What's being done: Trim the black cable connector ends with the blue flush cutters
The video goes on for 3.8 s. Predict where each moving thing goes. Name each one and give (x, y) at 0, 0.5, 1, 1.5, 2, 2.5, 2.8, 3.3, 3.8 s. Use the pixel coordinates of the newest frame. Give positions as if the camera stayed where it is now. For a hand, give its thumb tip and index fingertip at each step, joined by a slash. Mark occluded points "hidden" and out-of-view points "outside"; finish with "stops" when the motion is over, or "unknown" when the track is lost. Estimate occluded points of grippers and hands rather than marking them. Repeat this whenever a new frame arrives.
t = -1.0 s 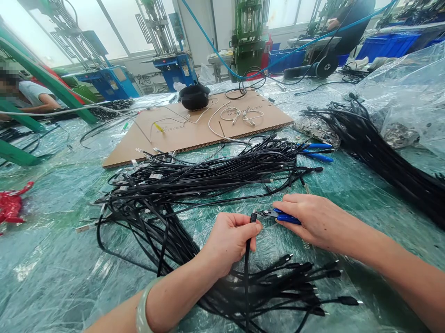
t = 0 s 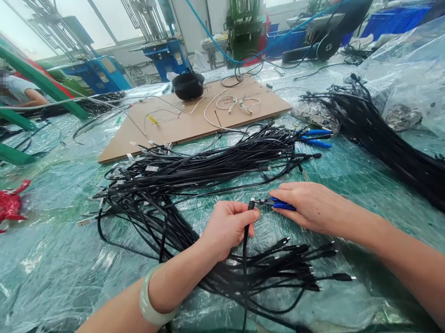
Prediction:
left hand: (263, 211)/(261, 222) (262, 211)/(265, 214) (263, 208)/(265, 211) stops
right hand: (276, 206)/(277, 207) (276, 204)/(282, 205) (276, 203)/(275, 198) (279, 200)/(271, 192) (279, 202)/(273, 194) (281, 203)/(272, 194) (281, 203)/(273, 196) (277, 203)/(271, 195) (276, 203)/(270, 194)

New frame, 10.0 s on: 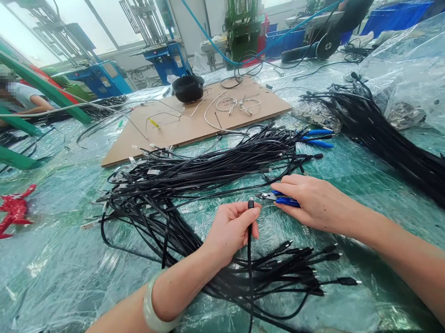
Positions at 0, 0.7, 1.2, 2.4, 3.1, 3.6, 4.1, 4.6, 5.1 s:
right hand: (278, 201)/(273, 194) (282, 200)/(275, 194) (282, 202)/(274, 195) (282, 203)/(280, 203) (280, 205)/(283, 207) (280, 206)/(285, 209) (280, 206)/(281, 205) (281, 208)/(285, 210) (281, 207)/(282, 206)

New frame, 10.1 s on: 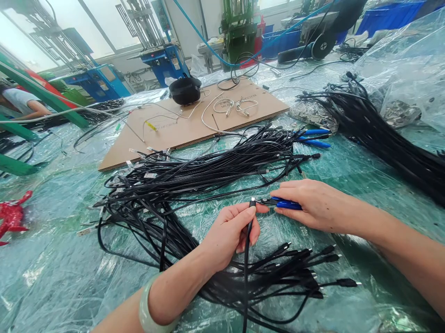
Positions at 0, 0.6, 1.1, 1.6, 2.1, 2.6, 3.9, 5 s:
right hand: (277, 208)/(279, 210) (279, 209)/(274, 202) (277, 207)/(280, 209) (276, 208)/(275, 205) (276, 208)/(279, 208) (277, 209)/(275, 204) (279, 209)/(276, 203) (278, 208)/(276, 207)

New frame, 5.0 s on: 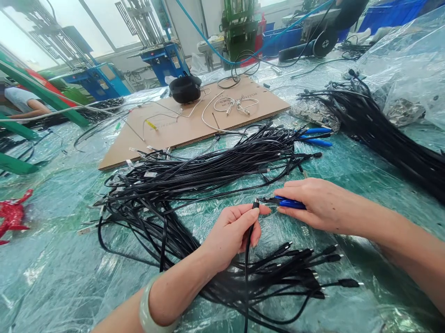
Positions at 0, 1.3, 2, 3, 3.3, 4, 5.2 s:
right hand: (279, 207)/(277, 207) (278, 202)/(272, 196) (280, 201)/(274, 196) stops

